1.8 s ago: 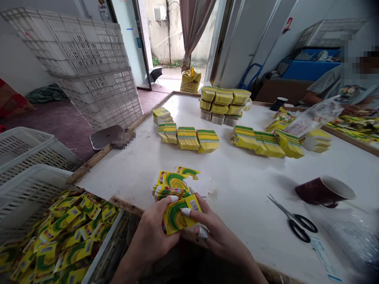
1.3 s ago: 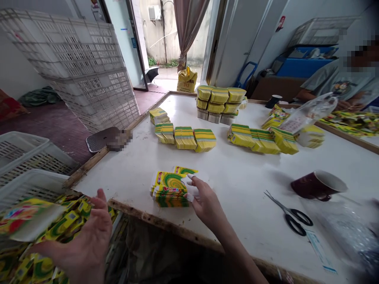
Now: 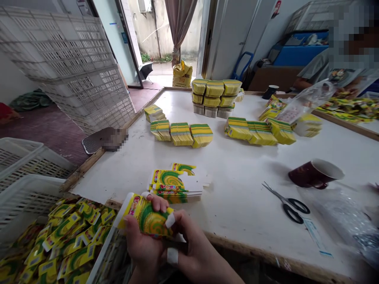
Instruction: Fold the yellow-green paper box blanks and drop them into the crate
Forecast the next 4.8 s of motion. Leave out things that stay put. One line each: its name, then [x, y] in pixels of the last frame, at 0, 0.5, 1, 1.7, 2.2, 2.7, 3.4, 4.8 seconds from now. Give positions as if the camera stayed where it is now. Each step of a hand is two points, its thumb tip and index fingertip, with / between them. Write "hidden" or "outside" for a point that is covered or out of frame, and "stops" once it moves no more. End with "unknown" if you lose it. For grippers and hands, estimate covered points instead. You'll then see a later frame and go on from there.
yellow-green paper box: [147, 216] [168, 206] [178, 229] [185, 228] [175, 216] [177, 214] hidden hidden
yellow-green paper box: [170, 180] [170, 180] [170, 180] [170, 180] [170, 180] [170, 180] [168, 180] [164, 229]
left hand: [126, 219]/[151, 205] [163, 209]/[162, 205] [185, 265]/[182, 207] [184, 237]/[186, 211] [171, 225]/[168, 202] [176, 226]/[171, 203] [104, 210]/[129, 194] [122, 227]/[147, 194]
right hand: [167, 255]/[167, 232] [182, 215]/[184, 216] [183, 237]/[176, 240] [185, 224]/[178, 200] [191, 217]/[184, 192] [187, 224]/[185, 209] [183, 192]/[178, 177] [186, 221]/[175, 225]

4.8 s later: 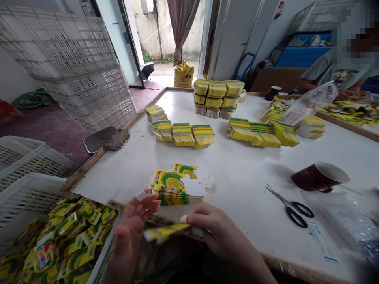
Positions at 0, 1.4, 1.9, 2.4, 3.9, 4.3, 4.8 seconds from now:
yellow-green paper box: [168, 231] [188, 231] [183, 222] [178, 222] hidden hidden hidden
yellow-green paper box: [170, 181] [170, 181] [170, 181] [170, 181] [139, 224] [167, 209] [172, 207]
left hand: [126, 228]/[150, 195] [191, 240]/[189, 213] [176, 231]/[175, 209] [181, 231]/[175, 210] [110, 237]/[148, 203] [165, 216]/[162, 205] [160, 210]/[160, 205]
right hand: [190, 223]/[178, 227] [192, 227]/[183, 201] [196, 224]/[194, 196] [189, 232]/[180, 223] [151, 266]/[154, 225] [177, 235]/[176, 211] [184, 226]/[184, 223]

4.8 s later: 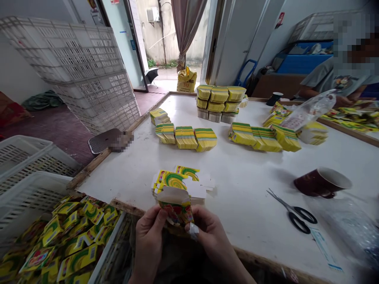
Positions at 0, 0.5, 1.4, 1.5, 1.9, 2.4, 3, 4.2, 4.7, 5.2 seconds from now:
yellow-green paper box: [175, 207] [181, 226] [180, 225] [179, 224] [179, 221] hidden hidden hidden hidden hidden
yellow-green paper box: [172, 180] [172, 180] [172, 180] [172, 180] [172, 180] [171, 182] [149, 214] [182, 234] [191, 239] [187, 225]
left hand: [162, 209]/[163, 204] [193, 247]/[188, 211] [178, 231]/[177, 207] [181, 233]/[179, 212] [178, 230]/[174, 206] unknown
right hand: [186, 226]/[186, 223] [194, 231]/[189, 207] [191, 229]/[177, 209] [193, 231]/[178, 220] [187, 230]/[182, 205] [188, 195]/[180, 183] [172, 228]/[172, 204] [187, 243]/[182, 249] [185, 226]/[178, 211] [189, 227]/[183, 200]

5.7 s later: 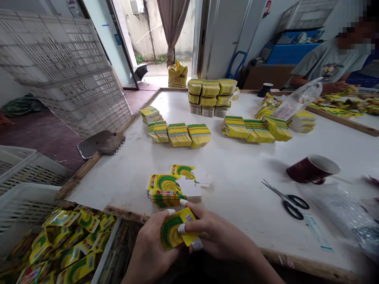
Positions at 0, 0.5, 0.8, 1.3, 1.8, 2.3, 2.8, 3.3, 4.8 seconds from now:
yellow-green paper box: [179, 229] [110, 238] hidden hidden hidden hidden hidden hidden hidden
yellow-green paper box: [166, 185] [166, 185] [165, 185] [140, 224] [149, 226] [174, 239] [190, 241] [183, 235] hidden
yellow-green paper box: hidden hidden hidden [166, 185] [166, 185] [166, 185] [166, 185] [166, 185] [140, 229]
left hand: [181, 240]/[175, 215] [126, 248]/[125, 214] [71, 238]/[113, 211] [109, 242]/[133, 205] unknown
right hand: [187, 244]/[177, 237] [180, 231]/[179, 197] [183, 196]/[176, 182] [171, 233]/[165, 205] [163, 248]/[163, 228] [188, 236]/[182, 244] [184, 228]/[177, 212] [190, 236]/[173, 215] [166, 243]/[161, 211]

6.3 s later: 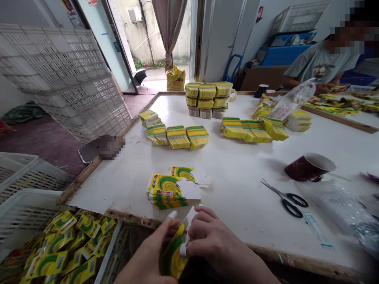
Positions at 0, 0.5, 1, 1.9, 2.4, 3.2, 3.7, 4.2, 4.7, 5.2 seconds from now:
yellow-green paper box: [176, 248] [190, 243] [180, 233] [56, 236] [66, 246] stops
yellow-green paper box: [166, 186] [166, 186] [166, 186] [166, 186] [147, 218] [171, 242] [186, 236] [179, 234] [178, 232] [171, 227]
left hand: [184, 280]/[181, 219] [191, 252]/[187, 220] [181, 238]/[169, 212] [64, 246]/[112, 215] [115, 252]/[142, 207] [158, 232]/[160, 208] [188, 250]/[179, 216] [184, 238]/[174, 212] [182, 244]/[172, 215] [170, 234]/[157, 209]
right hand: [187, 247]/[186, 259] [187, 228]/[177, 206] [185, 235]/[170, 215] [183, 199]/[178, 183] [175, 233]/[168, 199] [191, 229]/[185, 239] [188, 224]/[177, 209] [185, 231]/[172, 208] [193, 240]/[180, 237] [177, 236]/[178, 202]

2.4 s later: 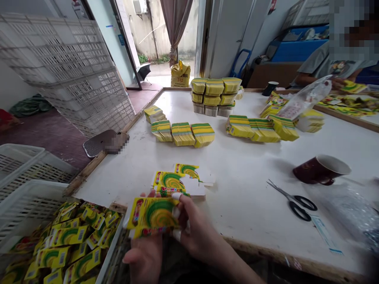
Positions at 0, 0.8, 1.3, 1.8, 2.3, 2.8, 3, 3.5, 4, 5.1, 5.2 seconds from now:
yellow-green paper box: [153, 215] [177, 240] [191, 234] [184, 232] [182, 230] [176, 225] [74, 228] hidden hidden hidden hidden
yellow-green paper box: [170, 181] [170, 181] [170, 181] [170, 181] [170, 181] [170, 181] [170, 182] [155, 212] [159, 218] [184, 230] [185, 230]
left hand: [122, 248]/[147, 203] [164, 230]/[165, 205] [192, 247]/[183, 213] [188, 235]/[178, 209] [186, 241]/[176, 212] [174, 231]/[161, 205] [64, 248]/[101, 208] [113, 236]/[140, 203] [142, 238]/[153, 203] [190, 247]/[185, 210] [191, 243]/[182, 209]
right hand: [179, 230]/[173, 196] [197, 227]/[190, 237] [194, 222]/[182, 206] [189, 229]/[177, 205] [198, 238]/[185, 234] [182, 233]/[183, 200] [184, 200]/[182, 183] [177, 226]/[172, 197] [170, 243]/[170, 223] [193, 230]/[191, 201] [194, 224]/[197, 188]

